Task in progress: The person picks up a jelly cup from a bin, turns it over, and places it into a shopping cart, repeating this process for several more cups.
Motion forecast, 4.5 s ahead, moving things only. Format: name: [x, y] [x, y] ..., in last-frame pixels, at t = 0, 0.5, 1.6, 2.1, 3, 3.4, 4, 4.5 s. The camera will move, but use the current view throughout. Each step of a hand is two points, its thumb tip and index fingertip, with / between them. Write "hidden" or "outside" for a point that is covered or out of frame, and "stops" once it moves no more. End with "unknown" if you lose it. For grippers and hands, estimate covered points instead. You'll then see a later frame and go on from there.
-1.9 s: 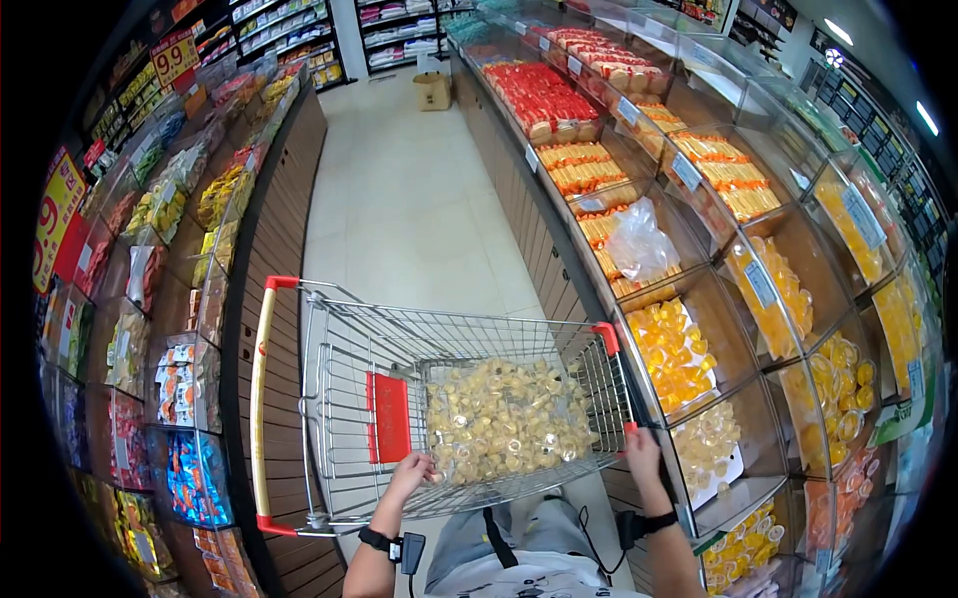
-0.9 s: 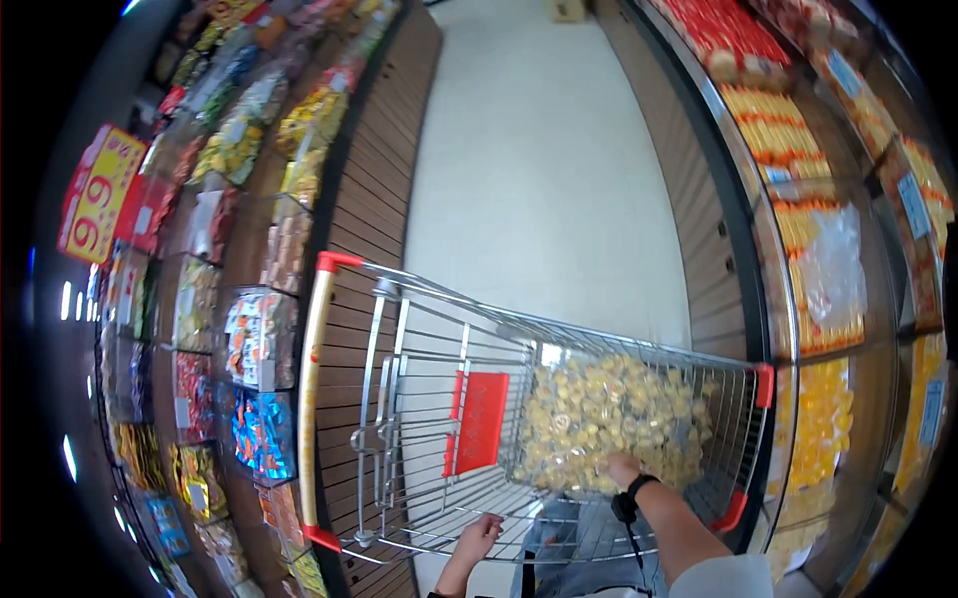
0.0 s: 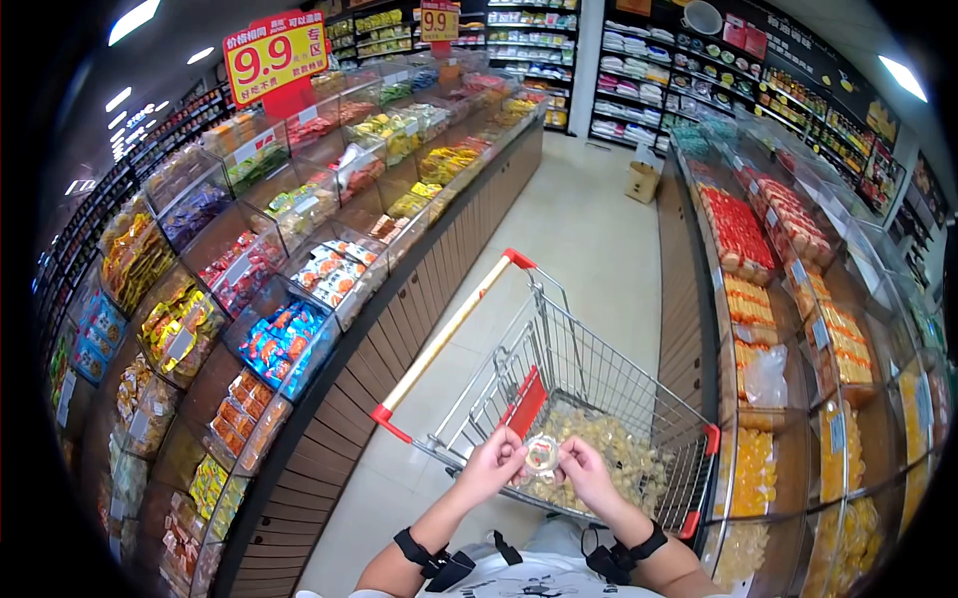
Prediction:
pale yellow jelly cup: [540, 454] [500, 484] [520, 504] [621, 511] hidden hidden hidden hidden
left hand: [526, 452]/[519, 452] [485, 475]/[481, 475] [514, 496]/[491, 504] [614, 503]/[603, 506] [585, 509]/[581, 509] [524, 493]/[521, 494] [540, 477]/[531, 479] [553, 470]/[548, 473]
right hand: [558, 453]/[558, 460] [519, 494]/[522, 499] [534, 515]/[526, 530] [633, 521]/[627, 524] [713, 594]/[714, 594] [709, 550]/[711, 550] [637, 484]/[639, 487] [625, 443]/[622, 446]

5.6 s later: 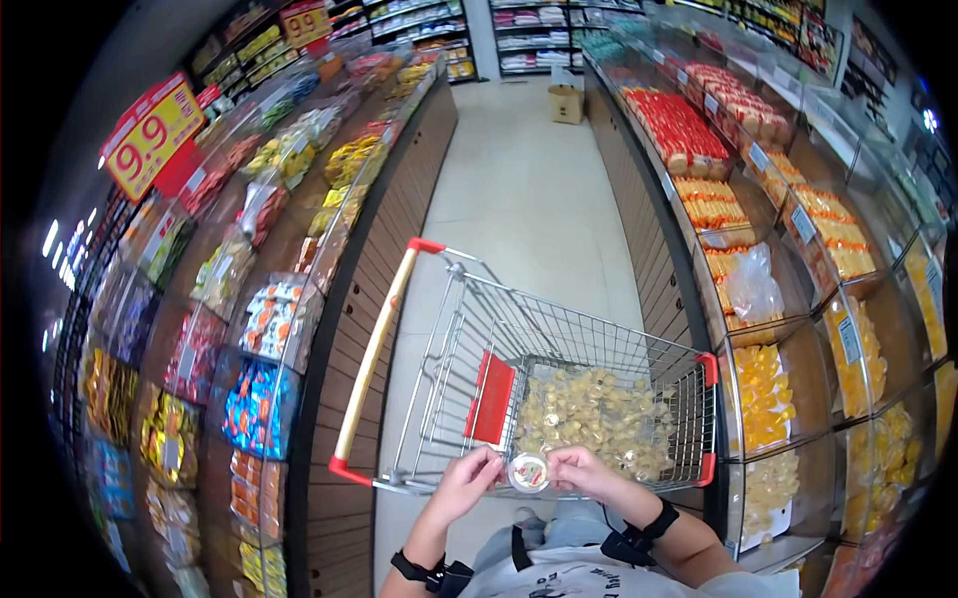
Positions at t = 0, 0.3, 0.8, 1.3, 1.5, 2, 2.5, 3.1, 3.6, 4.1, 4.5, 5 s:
pale yellow jelly cup: [528, 472] [480, 544] [426, 588] [493, 597] [566, 586] [767, 527] hidden hidden hidden hidden hidden hidden
pale yellow jelly cup: hidden hidden hidden hidden hidden hidden hidden hidden hidden hidden [642, 470] [622, 393]
left hand: [498, 460]/[499, 472] [452, 535]/[457, 546] [407, 587]/[411, 589] [474, 595]/[475, 597] [550, 584]/[546, 586] [665, 538]/[665, 538] [615, 538]/[615, 537] [475, 514]/[479, 516] [585, 449]/[587, 448] [680, 323]/[683, 339] [554, 434]/[554, 422] [600, 388]/[596, 399]
right hand: [547, 471]/[550, 479] [501, 540]/[509, 548] [445, 589]/[457, 597] outside [583, 589]/[591, 595] [768, 530]/[769, 530] [762, 537]/[763, 537] [674, 513]/[679, 514] [668, 462]/[673, 462] [659, 436]/[662, 439] [644, 463]/[647, 463] [632, 393]/[642, 400]

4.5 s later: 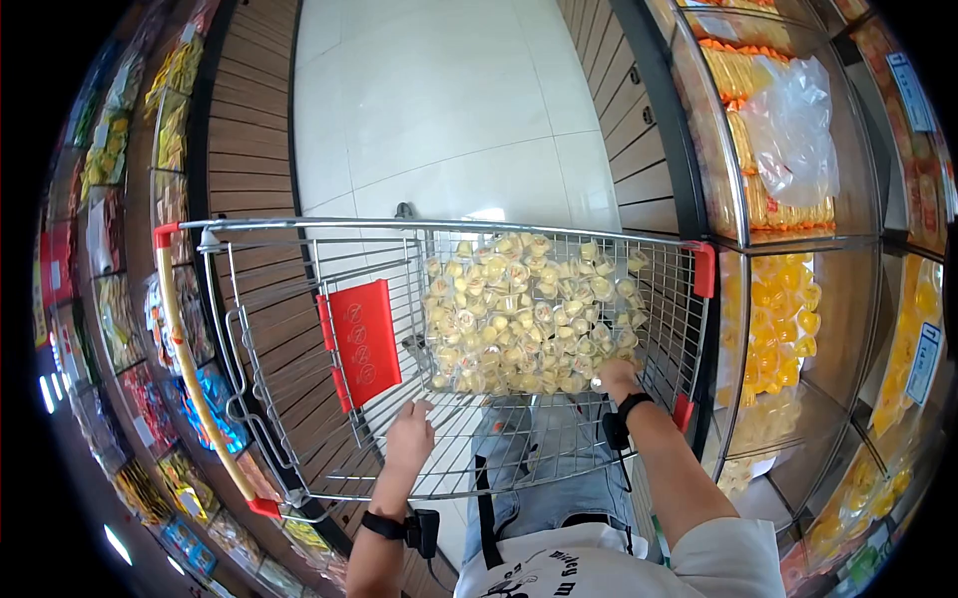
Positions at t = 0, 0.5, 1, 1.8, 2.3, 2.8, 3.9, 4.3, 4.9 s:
pale yellow jelly cup: [599, 383] [464, 499] outside outside outside [736, 528] hidden hidden hidden
left hand: [429, 428]/[428, 408] [413, 505]/[416, 506] outside outside [384, 593]/[390, 587] [392, 538]/[396, 533] [449, 447]/[451, 445] [465, 453]/[466, 449] [390, 593]/[401, 587]
right hand: [601, 375]/[606, 370] [483, 504]/[504, 512] outside outside outside [722, 526]/[721, 521] [627, 370]/[628, 369] [616, 364]/[621, 363] outside

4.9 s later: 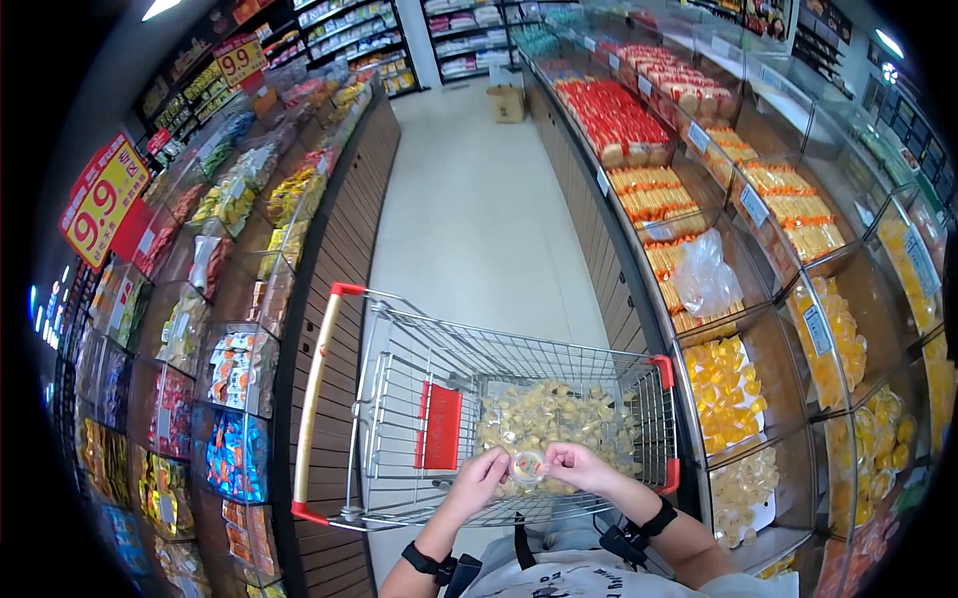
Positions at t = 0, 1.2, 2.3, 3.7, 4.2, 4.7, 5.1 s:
pale yellow jelly cup: [527, 465] outside [601, 580] hidden hidden hidden hidden
left hand: [505, 458]/[506, 469] outside [578, 584]/[567, 587] [520, 455]/[520, 461] unknown
right hand: [542, 471]/[548, 472] outside [615, 580]/[615, 590] [597, 433]/[603, 432] [577, 431]/[586, 431] unknown

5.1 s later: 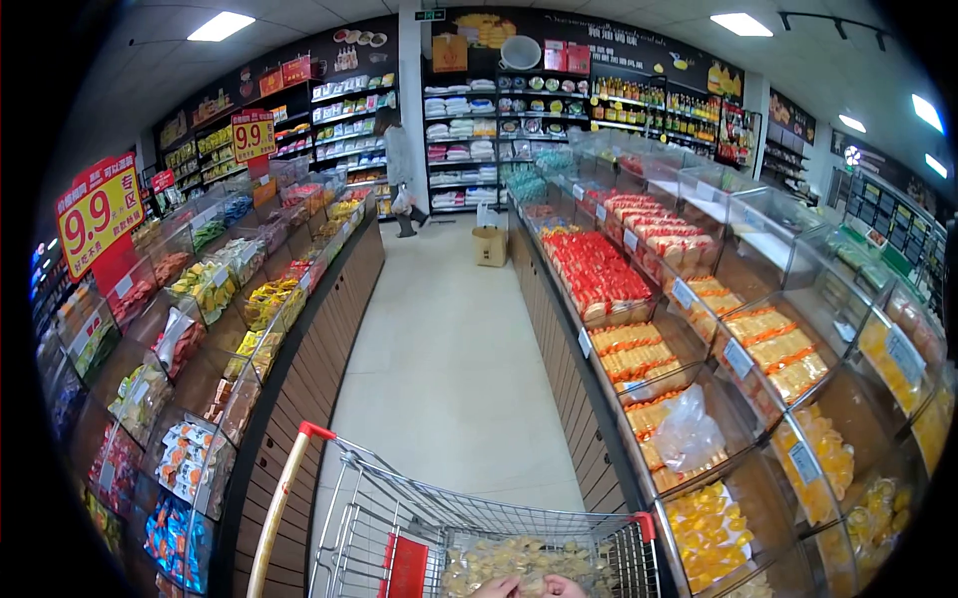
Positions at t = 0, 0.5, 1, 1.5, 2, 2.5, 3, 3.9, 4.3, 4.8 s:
pale yellow jelly cup: [531, 585] outside hidden hidden hidden hidden hidden hidden hidden hidden
pale yellow jelly cup: hidden hidden hidden hidden hidden hidden hidden hidden [575, 576] outside
right hand: [541, 591]/[543, 578] outside unknown

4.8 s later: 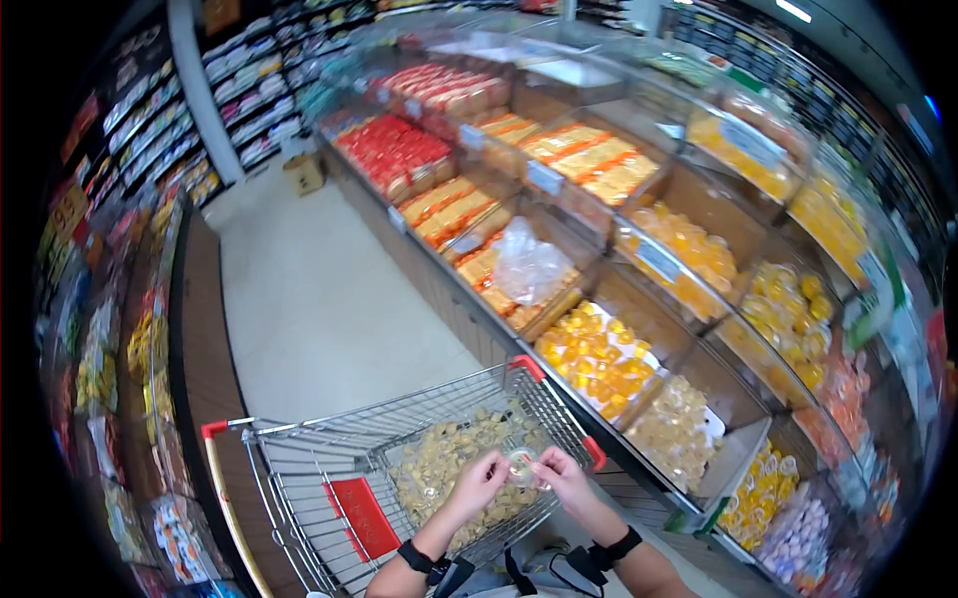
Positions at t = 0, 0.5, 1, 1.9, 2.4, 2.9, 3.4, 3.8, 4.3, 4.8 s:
pale yellow jelly cup: [521, 468] [719, 566] [749, 592] [676, 482] hidden hidden hidden hidden hidden hidden
pale yellow jelly cup: hidden hidden hidden hidden hidden hidden hidden hidden [450, 469] [382, 475]
left hand: [508, 466]/[506, 473] [707, 566]/[696, 577] [742, 593]/outside [553, 530]/[551, 526] [469, 513]/[469, 515] [532, 487]/[534, 489] [431, 569]/[434, 569] [419, 557]/[421, 556] [419, 546]/[423, 549] [361, 505]/[375, 509]
right hand: [535, 466]/[538, 469] [737, 570]/[729, 575] [756, 597]/outside [684, 486]/[682, 486] [720, 435]/[721, 437] [707, 440]/[707, 437] [675, 432]/[678, 429] [485, 469]/[489, 467] [445, 470]/[457, 469] [391, 485]/[382, 470]

